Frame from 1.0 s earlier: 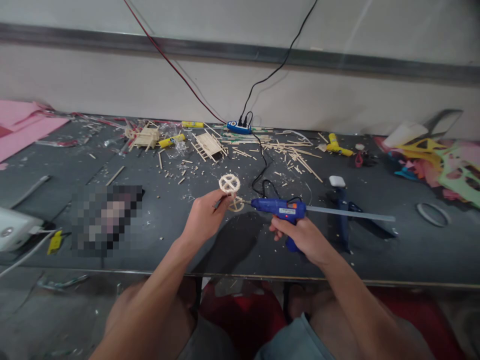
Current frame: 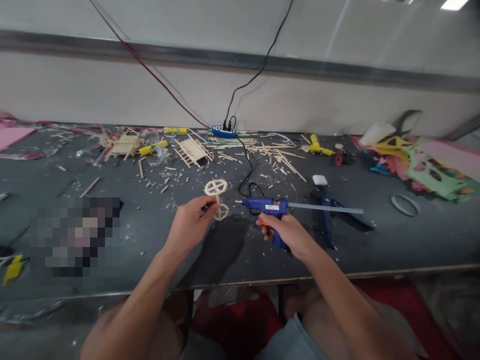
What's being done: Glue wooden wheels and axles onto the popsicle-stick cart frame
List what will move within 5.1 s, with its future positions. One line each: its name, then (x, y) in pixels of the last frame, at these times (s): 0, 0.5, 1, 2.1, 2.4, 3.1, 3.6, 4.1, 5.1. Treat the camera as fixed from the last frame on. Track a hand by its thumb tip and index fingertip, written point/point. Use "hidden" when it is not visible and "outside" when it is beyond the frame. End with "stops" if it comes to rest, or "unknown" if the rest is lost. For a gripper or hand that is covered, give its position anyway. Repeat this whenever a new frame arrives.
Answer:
blue hot glue gun: (269, 207) (270, 209) (264, 216) (264, 217) (264, 217) (263, 218) (275, 205) (261, 205) (255, 207)
wooden axle with two spoked wheels: (217, 199) (225, 201) (224, 201) (224, 204) (224, 204) (224, 203) (219, 201) (219, 201) (244, 229)
left hand: (218, 205)/(219, 203) (226, 207)/(226, 206) (223, 206)/(225, 206) (222, 209)/(226, 208) (222, 209)/(225, 208) (223, 209)/(224, 209) (219, 207)/(220, 208) (218, 208)/(219, 209) (237, 235)/(241, 234)
right hand: (261, 215)/(258, 222) (261, 218)/(259, 220) (256, 226)/(257, 236) (255, 226)/(259, 239) (255, 226)/(260, 239) (255, 228)/(260, 242) (267, 212)/(262, 218) (257, 215)/(254, 218) (247, 237)/(247, 232)

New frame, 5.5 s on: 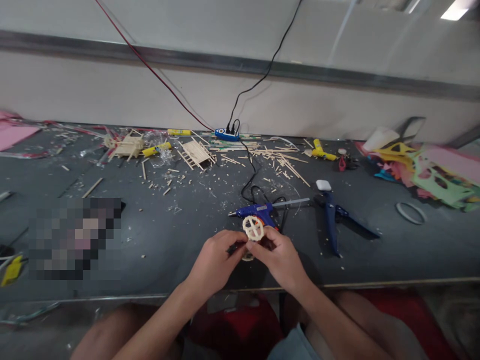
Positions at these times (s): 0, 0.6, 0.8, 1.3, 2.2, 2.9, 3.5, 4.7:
wooden axle with two spoked wheels: (251, 240) (263, 232) (264, 232) (266, 227) (272, 232) (276, 234) (279, 231) (264, 242)
left hand: (245, 246)/(250, 244) (233, 229)/(235, 230) (209, 211)/(209, 211) (180, 203)/(180, 203) (247, 235)/(259, 233) (247, 241)/(255, 227) (251, 247)/(253, 227) (249, 234)/(247, 232)
right hand: (249, 244)/(248, 241) (260, 233)/(261, 234) (262, 232)/(264, 232) (263, 227)/(267, 227) (268, 237)/(271, 233) (274, 239)/(273, 234) (272, 238)/(270, 233) (259, 245)/(256, 240)

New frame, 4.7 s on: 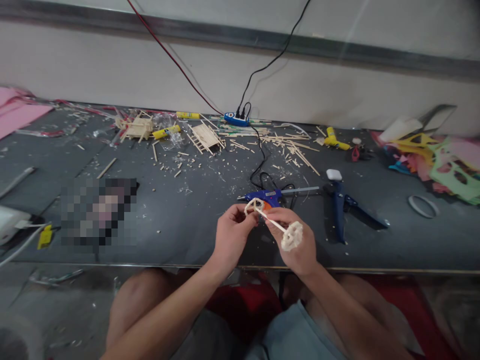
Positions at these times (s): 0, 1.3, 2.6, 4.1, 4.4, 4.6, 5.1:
wooden axle with two spoked wheels: (273, 222) (276, 203) (284, 208) (287, 210) stops
left hand: (259, 215)/(256, 213) (227, 193)/(232, 196) (266, 214)/(266, 207) (266, 215)/(264, 209) (265, 214)/(264, 208) stops
right hand: (269, 225)/(266, 220) (273, 206)/(273, 203) (275, 211)/(276, 207) (276, 212)/(279, 209) stops

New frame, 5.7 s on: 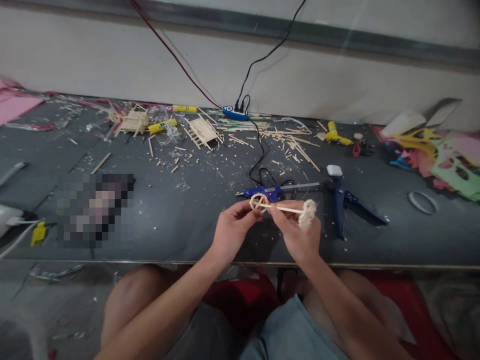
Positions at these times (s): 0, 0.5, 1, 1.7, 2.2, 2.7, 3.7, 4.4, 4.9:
wooden axle with two spoked wheels: (283, 209) (283, 210) (283, 210) (286, 209) (283, 211) (286, 208) (294, 200) stops
left hand: (262, 211)/(265, 204) (263, 212)/(264, 205) (264, 214)/(263, 206) (262, 214)/(262, 203) (262, 212)/(262, 203) (263, 213)/(263, 202) (254, 207)/(255, 210) (253, 205)/(252, 211) (251, 202)/(248, 209)
right hand: (274, 210)/(275, 208) (273, 210)/(275, 209) (273, 210)/(275, 208) (275, 212)/(280, 208) (272, 213)/(276, 209) (276, 210)/(280, 206) (286, 201)/(291, 200) stops

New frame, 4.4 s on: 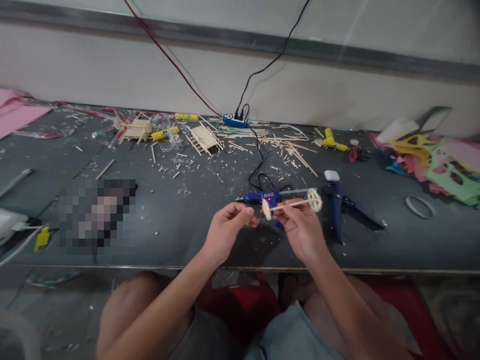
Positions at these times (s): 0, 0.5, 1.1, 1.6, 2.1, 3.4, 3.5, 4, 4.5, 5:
wooden axle with two spoked wheels: (290, 205) (289, 206) (290, 208) (292, 213) (293, 214) (296, 213) (297, 212) (295, 211) (294, 213) (295, 216)
left hand: (252, 210)/(252, 216) (250, 207)/(247, 214) (250, 208)/(246, 214) (241, 211)/(241, 211) (253, 215)/(257, 208) (267, 223)/(267, 214) (268, 223)/(267, 212) (265, 216)/(267, 213) (263, 215)/(265, 213) (264, 218)/(264, 216)
right hand: (284, 207)/(288, 205) (283, 209)/(286, 205) (281, 212)/(285, 209) (283, 217)/(287, 213) (283, 220)/(286, 215) (286, 216)/(290, 212) (287, 215)/(291, 212) (286, 213)/(289, 211) (282, 216)/(286, 212) (282, 218)/(286, 213)

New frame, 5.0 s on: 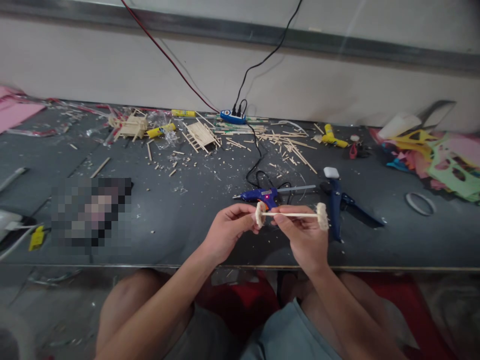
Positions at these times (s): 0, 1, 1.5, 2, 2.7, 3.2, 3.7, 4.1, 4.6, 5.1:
left hand: (259, 217)/(260, 215) (258, 216)/(259, 216) (258, 216)/(258, 213) (260, 217)/(261, 215) (259, 219)/(260, 216) (260, 217)/(259, 212) (259, 218)/(258, 214) (259, 218)/(258, 214) (253, 207)/(256, 204) (244, 196)/(249, 194)
right hand: (278, 217)/(282, 211) (274, 219)/(277, 214) (274, 220)/(276, 214) (276, 218)/(279, 214) (274, 218)/(277, 215) (275, 219)/(277, 216) (274, 219)/(275, 218) (274, 218)/(275, 215) (278, 211)/(280, 205) (276, 209)/(276, 203)

